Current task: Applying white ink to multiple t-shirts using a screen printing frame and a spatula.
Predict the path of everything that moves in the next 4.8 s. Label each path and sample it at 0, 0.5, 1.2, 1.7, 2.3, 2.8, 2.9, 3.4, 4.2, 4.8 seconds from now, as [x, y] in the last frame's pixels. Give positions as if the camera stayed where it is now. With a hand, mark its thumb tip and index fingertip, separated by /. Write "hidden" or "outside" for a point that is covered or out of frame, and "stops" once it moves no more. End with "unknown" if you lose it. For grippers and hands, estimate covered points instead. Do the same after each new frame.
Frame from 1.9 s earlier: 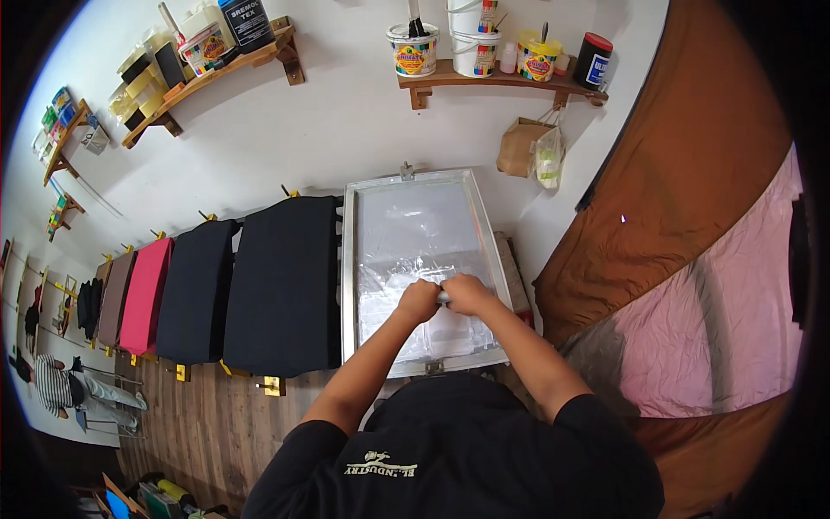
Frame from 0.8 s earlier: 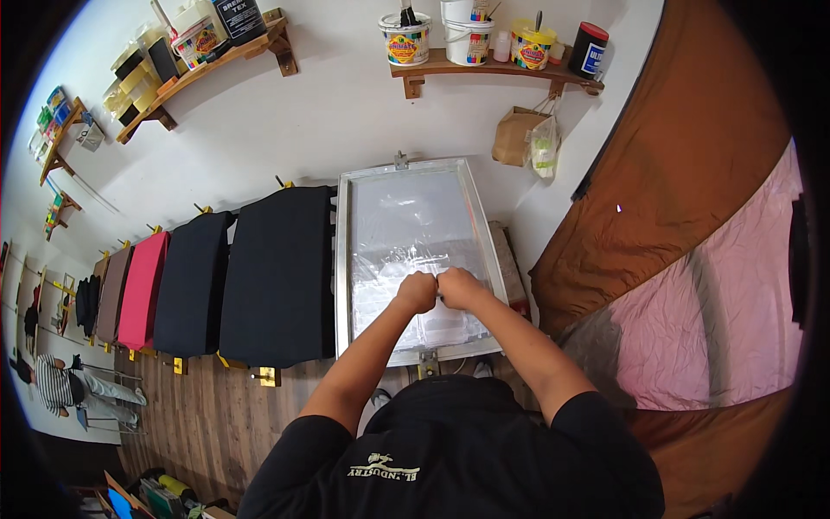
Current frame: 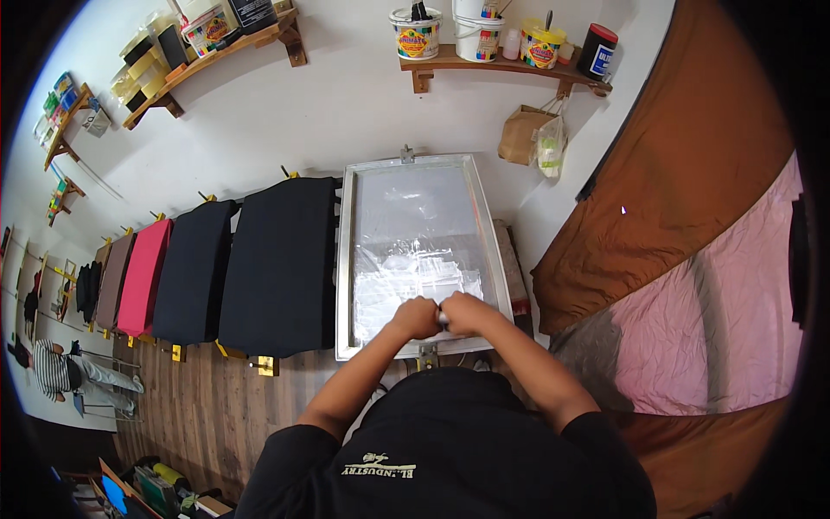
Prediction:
gray metal squeegee: [442, 317] [441, 327] [440, 326] [439, 282] [442, 325] [440, 305] [440, 317] [439, 286] [442, 297] [442, 299]
left hand: [435, 323]/[429, 320] [434, 324]/[434, 321] [434, 328]/[433, 321] [433, 287]/[432, 283] [436, 329]/[434, 325] [433, 309]/[432, 305] [433, 318]/[433, 313] [434, 290]/[430, 288] [438, 306]/[434, 301] [438, 308]/[432, 303]
right hand: [455, 320]/[451, 316] [451, 326]/[448, 317] [453, 326]/[448, 317] [448, 285]/[447, 279] [453, 329]/[453, 322] [449, 308]/[446, 298] [448, 319]/[445, 308] [449, 289]/[446, 282] [454, 305]/[452, 298] [453, 306]/[451, 299]

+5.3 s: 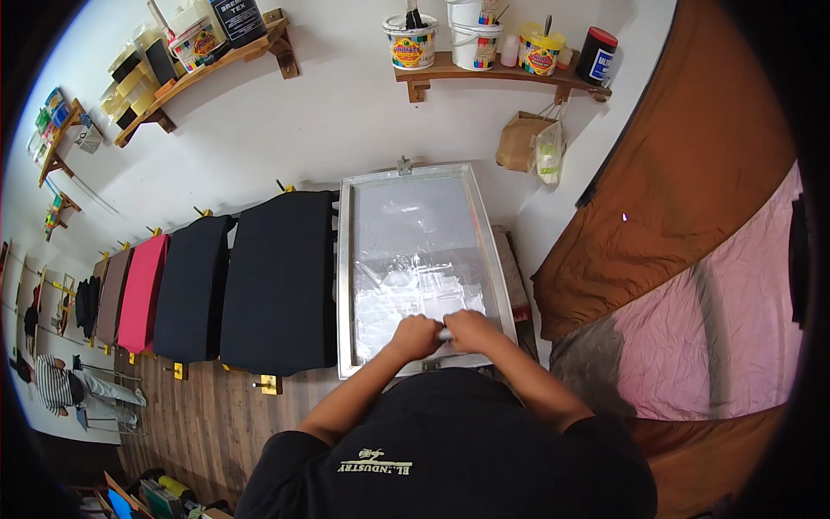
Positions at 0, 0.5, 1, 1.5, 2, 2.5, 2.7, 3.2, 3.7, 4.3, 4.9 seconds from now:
gray metal squeegee: [444, 333] [444, 317] [442, 306] [446, 340] [443, 322] [442, 304] [441, 301] [446, 337] [445, 337] [442, 314] [446, 314]
left hand: [440, 338]/[434, 334] [437, 323]/[435, 318] [436, 314]/[434, 310] [439, 344]/[437, 340] [435, 329]/[434, 325] [435, 311]/[434, 306] [433, 309]/[431, 305] [439, 341]/[434, 338] [436, 341]/[435, 338] [435, 319]/[432, 316] [435, 323]/[435, 318]
right hand: [455, 337]/[454, 328] [454, 320]/[450, 311] [455, 313]/[450, 304] [457, 343]/[454, 335] [454, 327]/[450, 318] [455, 309]/[452, 301] [453, 306]/[449, 299] [458, 343]/[455, 335] [456, 338]/[452, 328] [453, 319]/[450, 311] [456, 323]/[453, 313]

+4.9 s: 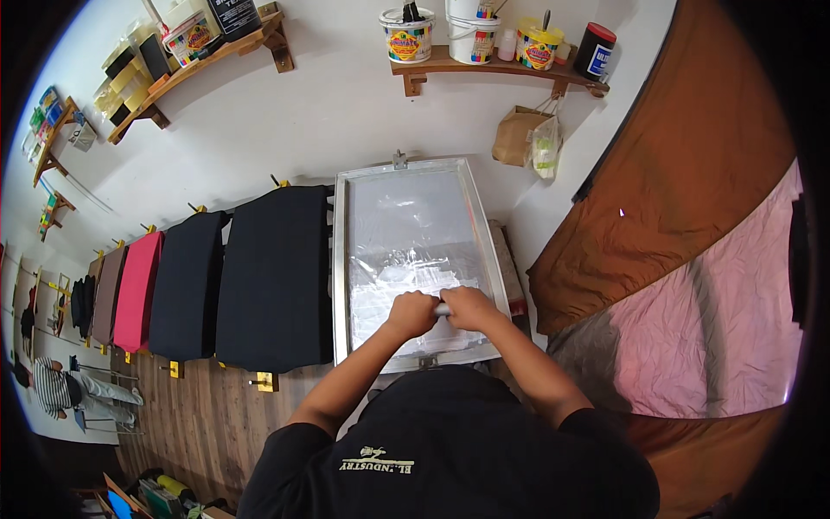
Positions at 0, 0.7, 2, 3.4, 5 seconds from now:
gray metal squeegee: [442, 309] [439, 298] [443, 328] stops
left hand: [431, 318]/[431, 313] [431, 306]/[428, 302] [434, 331]/[431, 328] stops

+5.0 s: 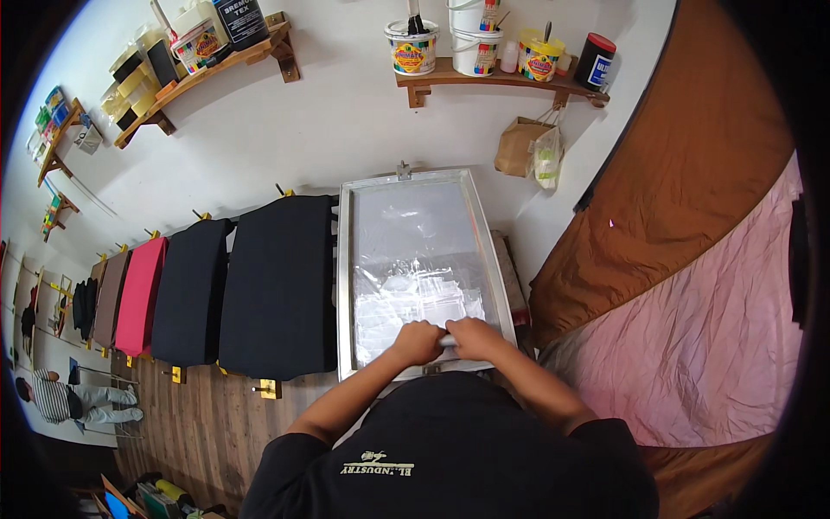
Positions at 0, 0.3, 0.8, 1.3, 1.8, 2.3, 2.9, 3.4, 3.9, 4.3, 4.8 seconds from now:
gray metal squeegee: [447, 340] [444, 304] [446, 341] [443, 335] [442, 305] [446, 342] [448, 362] [442, 369] [451, 365] stops
left hand: [437, 345]/[437, 341] [434, 313]/[436, 307] [438, 350]/[437, 344] [434, 340]/[432, 336] [433, 314]/[432, 309] [437, 347]/[435, 345] [442, 369]/[441, 356] [415, 383]/[404, 361] [352, 376]/[340, 369] [339, 371]/[343, 380] [343, 369]/[344, 370]
right hand: [460, 341]/[456, 331] [455, 309]/[451, 300] [458, 346]/[454, 337] [453, 336]/[448, 328] [452, 312]/[448, 303] [457, 348]/[454, 338] [457, 368]/[456, 351] [455, 381]/[460, 355] [527, 343]/[529, 346] [510, 326]/[507, 342] [510, 333]/[502, 350]

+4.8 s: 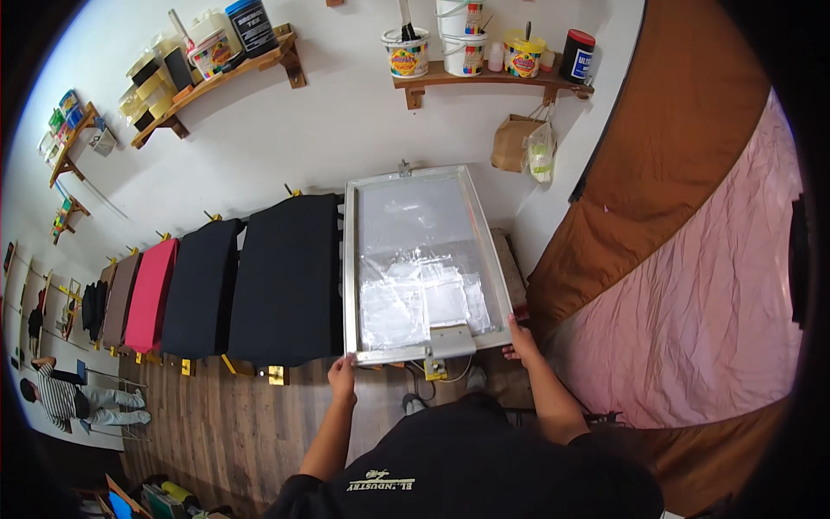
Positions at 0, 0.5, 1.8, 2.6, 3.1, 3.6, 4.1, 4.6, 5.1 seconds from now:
gray metal squeegee: [451, 341] [451, 341] [451, 341] [451, 341] [448, 329] [456, 328] stops
left hand: [349, 355]/[351, 357] [351, 350]/[361, 351] [342, 346]/[357, 345] [343, 346]/[363, 345] [339, 347]/[361, 341] stops
right hand: [510, 317]/[503, 335] [513, 325]/[509, 333] [528, 316]/[517, 314] [509, 323]/[523, 322] [464, 349]/[455, 331] [476, 344]/[467, 330] [473, 346]/[467, 330] [502, 334]/[507, 337] [445, 360]/[439, 363]

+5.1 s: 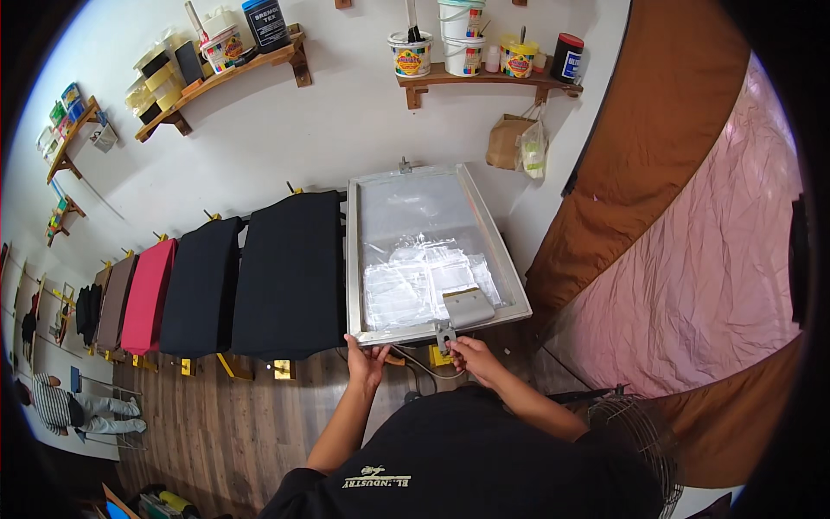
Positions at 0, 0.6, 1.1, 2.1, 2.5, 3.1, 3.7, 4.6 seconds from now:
left hand: [345, 333]/[365, 329] [346, 359]/[367, 359] [369, 437]/[364, 446] [371, 420]/[367, 432] [376, 418]/[371, 427] [378, 414]/[375, 425] [372, 423]/[371, 431] [372, 423]/[374, 429]
right hand: [454, 343]/[447, 347] [448, 351]/[446, 351] [447, 352]/[446, 348] [443, 355]/[448, 343] [438, 359]/[448, 344] stops

